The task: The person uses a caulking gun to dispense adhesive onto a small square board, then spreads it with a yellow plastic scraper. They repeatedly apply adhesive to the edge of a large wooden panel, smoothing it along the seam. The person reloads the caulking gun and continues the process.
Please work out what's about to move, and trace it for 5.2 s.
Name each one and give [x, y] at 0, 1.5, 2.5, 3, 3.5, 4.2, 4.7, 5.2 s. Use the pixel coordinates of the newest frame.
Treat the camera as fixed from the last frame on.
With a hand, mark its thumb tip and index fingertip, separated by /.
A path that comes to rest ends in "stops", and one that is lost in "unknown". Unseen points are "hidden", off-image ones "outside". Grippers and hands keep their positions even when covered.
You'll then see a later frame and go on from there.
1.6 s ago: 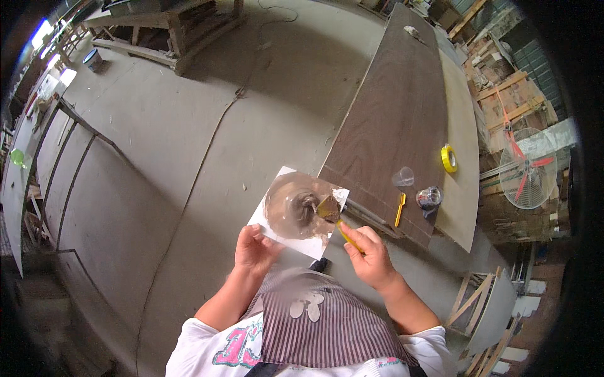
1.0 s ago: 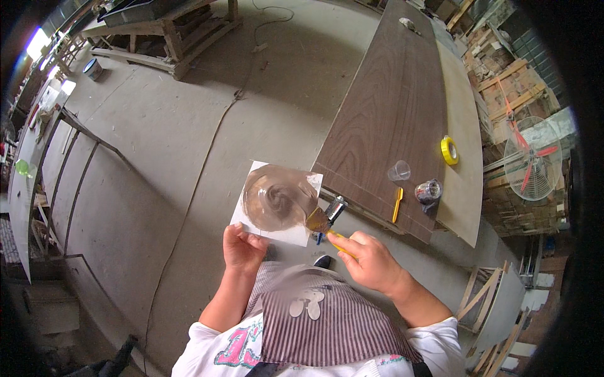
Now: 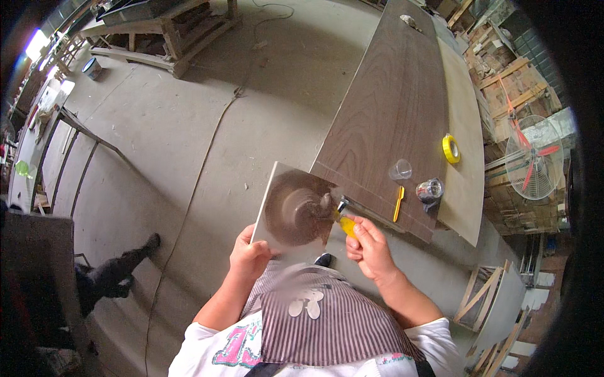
small white square board with brown adhesive: [295, 209] [293, 209] [278, 236] [306, 228] [321, 235] [288, 247] [246, 206] [249, 185]
yellow-handled scraper: [342, 221] [339, 235] [371, 215] [390, 230] [392, 238] [363, 229] [335, 210] [320, 189]
left hand: [265, 243]/[272, 226] [255, 229]/[266, 211] [249, 267]/[253, 248] [276, 261]/[279, 243] [290, 261]/[296, 245] [260, 278]/[267, 260] [210, 234]/[220, 218] [207, 186]/[225, 182]
right hand: [357, 225]/[345, 218] [359, 256]/[345, 240] [375, 228]/[370, 233] [393, 239]/[386, 243] [392, 249]/[387, 253] [370, 237]/[361, 240] [341, 224]/[333, 228] [315, 201]/[318, 203]

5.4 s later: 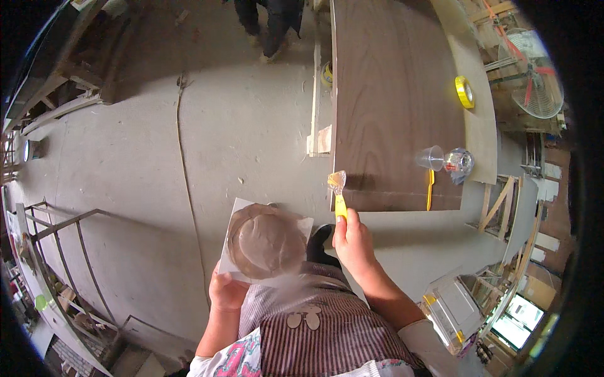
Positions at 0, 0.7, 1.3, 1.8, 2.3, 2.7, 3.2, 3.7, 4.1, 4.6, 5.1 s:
small white square board with brown adhesive: [265, 242] [261, 239] [261, 225] [239, 228] [238, 231] [241, 233] [242, 234] [243, 234] [245, 238] [247, 242] [247, 243]
yellow-handled scraper: [339, 199] [339, 201] [299, 251] [272, 262] [272, 261] [273, 266] [274, 265] [275, 265] [276, 267] stops
yellow utility knife: [430, 189] [430, 189] [430, 189] [428, 185] [357, 215] [335, 195] [335, 203] [333, 219] [339, 196] [339, 218] [343, 265]
left hand: [225, 275]/[239, 247] [219, 269]/[232, 243] [221, 255]/[234, 229] [201, 257]/[215, 227] [202, 260]/[213, 230] [203, 262]/[214, 232] [204, 262]/[214, 231] [205, 264]/[217, 233] [208, 268]/[216, 237] [211, 269]/[219, 240] [210, 269]/[222, 240]
right hand: [338, 219]/[342, 217] [337, 219]/[342, 220] [309, 267]/[308, 274] [429, 196]/[436, 191] [359, 220]/[358, 221] [333, 201]/[336, 202] [333, 210]/[338, 210] [330, 225]/[335, 225] [341, 204]/[345, 203] [342, 225]/[343, 227] [347, 272]/[346, 270]

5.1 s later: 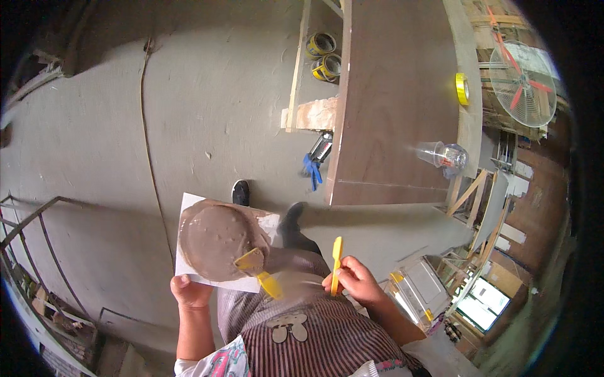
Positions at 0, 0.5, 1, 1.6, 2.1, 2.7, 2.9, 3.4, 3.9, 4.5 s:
small white square board with brown adhesive: [225, 242] [349, 231] [392, 221] [377, 218] [399, 208] [426, 226] [426, 224] [425, 207] [429, 207] [425, 188]
yellow-handled scraper: [261, 274] [371, 268] [406, 244] [389, 221] [435, 225] [433, 218] [438, 211] [448, 193] [468, 191] [474, 227]
yellow utility knife: [336, 266] [407, 249] [427, 227] [433, 175] stops
left hand: [186, 279]/[193, 238] [306, 267]/[317, 237] [364, 252]/[371, 230] [353, 258]/[352, 235] [375, 252]/[376, 224] [406, 267]/[407, 248] [406, 263]/[409, 243] [397, 251]/[405, 220] [406, 230]/[412, 205] [395, 216]/[401, 189]
right hand: [337, 270]/[334, 267] [401, 252]/[399, 250] [424, 228]/[424, 224] [398, 240]/[402, 213] [441, 236]/[440, 229] [443, 223]/[434, 223] [451, 216]/[439, 212] [462, 196]/[451, 190] [482, 186]/[466, 184] [470, 239]/[481, 230]

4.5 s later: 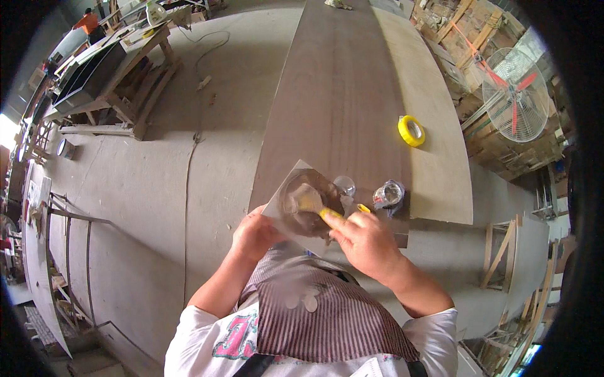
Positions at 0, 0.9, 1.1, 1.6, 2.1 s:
small white square board with brown adhesive: [307, 205] [315, 221] [315, 222] [316, 225] [308, 225]
yellow-handled scraper: [324, 213] [375, 225] [372, 226] [354, 226] [335, 232]
left hand: [268, 219]/[280, 205] [289, 240]/[300, 222] [289, 244]/[299, 225] [294, 248]/[300, 229] [289, 242]/[297, 225]
right hand: [341, 234]/[334, 215] [394, 222]/[385, 220] [387, 224]/[377, 223] [371, 223]/[359, 222] [350, 226]/[338, 226]

